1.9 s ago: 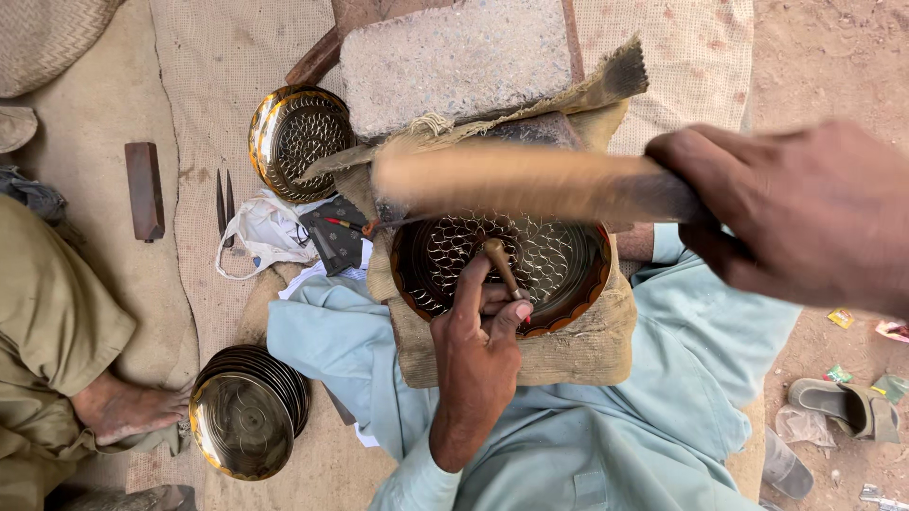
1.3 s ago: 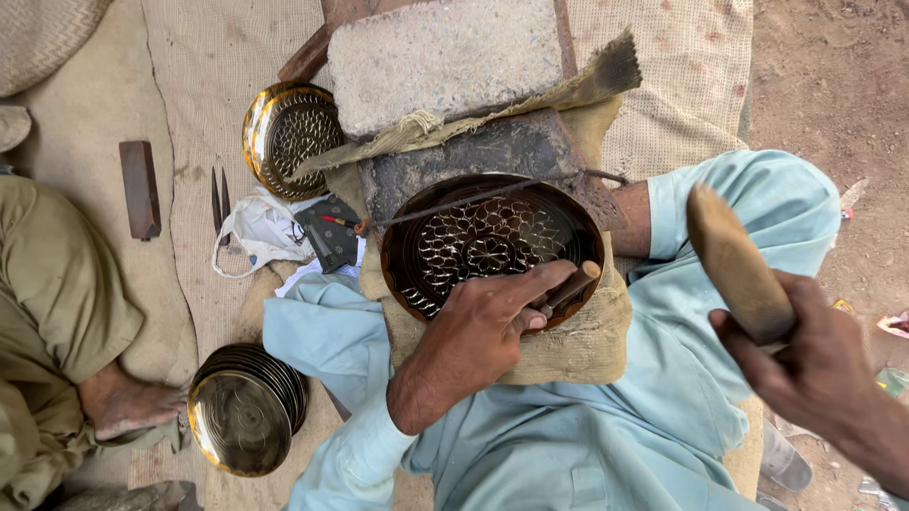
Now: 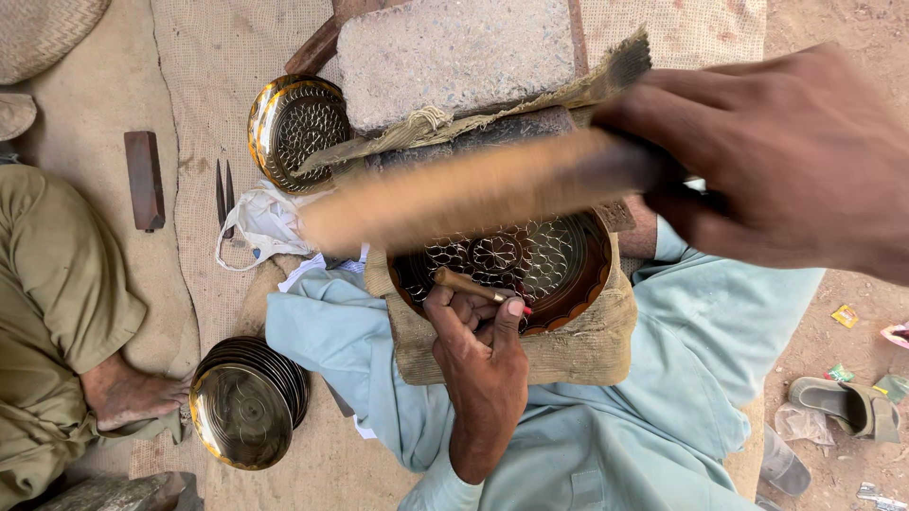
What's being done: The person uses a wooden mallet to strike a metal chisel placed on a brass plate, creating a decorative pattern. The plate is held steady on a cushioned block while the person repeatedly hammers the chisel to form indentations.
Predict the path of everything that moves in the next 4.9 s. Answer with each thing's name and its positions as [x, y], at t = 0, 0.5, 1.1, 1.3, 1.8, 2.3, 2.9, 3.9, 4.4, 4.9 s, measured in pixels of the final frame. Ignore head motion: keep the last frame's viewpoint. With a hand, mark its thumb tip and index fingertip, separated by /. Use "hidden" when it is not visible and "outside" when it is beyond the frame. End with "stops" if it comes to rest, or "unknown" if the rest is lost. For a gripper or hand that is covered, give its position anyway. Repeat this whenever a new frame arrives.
wooden mallet: [497, 187] [587, 155] [767, 306] [744, 288] [721, 259] [587, 217] [559, 204] [763, 268] [843, 253] [597, 216]
small metal chisel: [477, 288] [517, 271] [600, 309] [596, 301] [586, 292] [495, 294] [517, 279] [607, 299] [611, 293] [501, 291]
left hand: [521, 296]/[468, 279] [536, 302]/[513, 250] [549, 324]/[604, 285] [562, 312]/[616, 275] [550, 308]/[596, 266] [528, 303]/[485, 276] [542, 303]/[507, 256] [570, 312]/[619, 267] [566, 309]/[619, 265] [531, 299]/[498, 277]
right hand: [654, 183]/[616, 111] [720, 208]/[700, 152] [764, 321]/[782, 281] [776, 336]/[801, 295] [774, 294]/[773, 251] [736, 197]/[679, 128] [712, 176]/[652, 133] [792, 315]/[818, 278] [825, 280]/[844, 244] [746, 196]/[684, 148]

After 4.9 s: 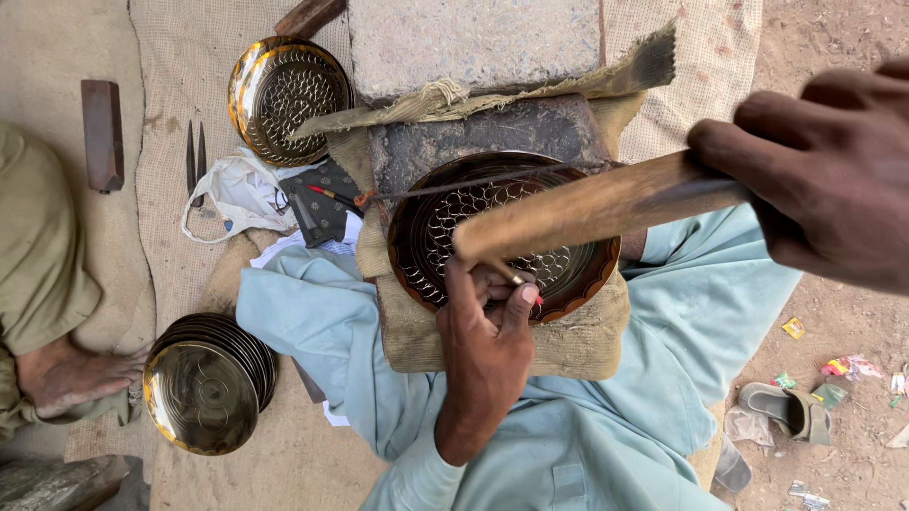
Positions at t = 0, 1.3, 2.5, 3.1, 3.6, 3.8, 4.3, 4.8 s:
wooden mallet: [604, 203] [764, 273] [589, 171] [593, 174] [722, 151] [721, 195] [689, 265] [681, 244]
small metal chisel: [504, 271] [623, 276] [503, 259] [535, 253] [581, 255] [471, 241] [367, 272] [381, 229]
patterned brass plate: [503, 237] [509, 235] [506, 235] [503, 237] [507, 244] [514, 241] [528, 301] [528, 301]
left hand: [535, 281]/[502, 257] [583, 294]/[634, 250] [543, 274]/[504, 253] [556, 276]/[532, 231] [576, 291]/[589, 223] [507, 273]/[480, 231] [402, 300]/[359, 264] [403, 266]/[368, 210]
right hand: [751, 193]/[698, 141] [802, 304]/[827, 272] [771, 150]/[698, 100] [775, 141]/[720, 90] [801, 228]/[817, 164] [788, 251]/[802, 216] [667, 306]/[677, 272] [658, 297]/[675, 267]

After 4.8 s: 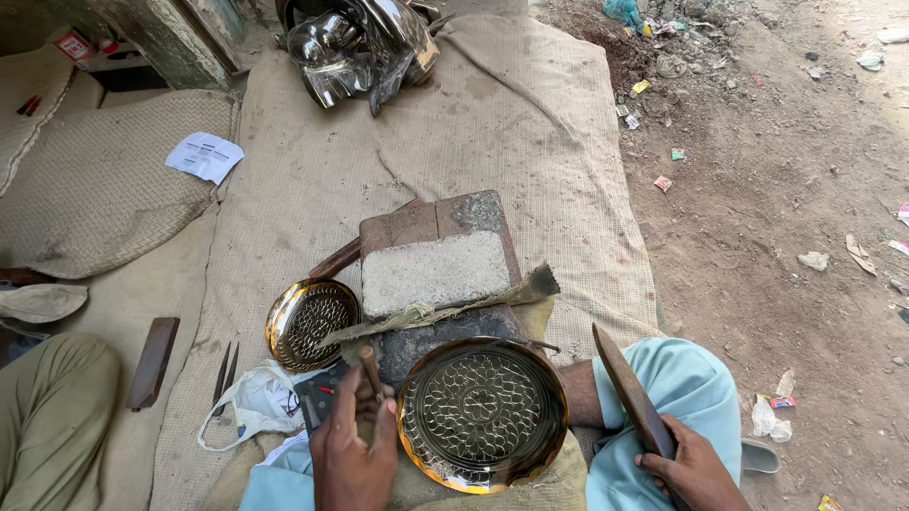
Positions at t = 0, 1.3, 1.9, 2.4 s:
wooden mallet: [639, 405] [698, 496] [599, 417] [494, 391]
small metal chisel: [374, 376] [531, 460] [468, 425] [443, 439]
left hand: [388, 405]/[365, 363] [496, 477]/[545, 444] [473, 445]/[468, 394] [469, 447]/[427, 427]
right hand: [633, 459]/[643, 429] outside/[682, 500] [657, 460]/[638, 404] [588, 396]/[566, 360]

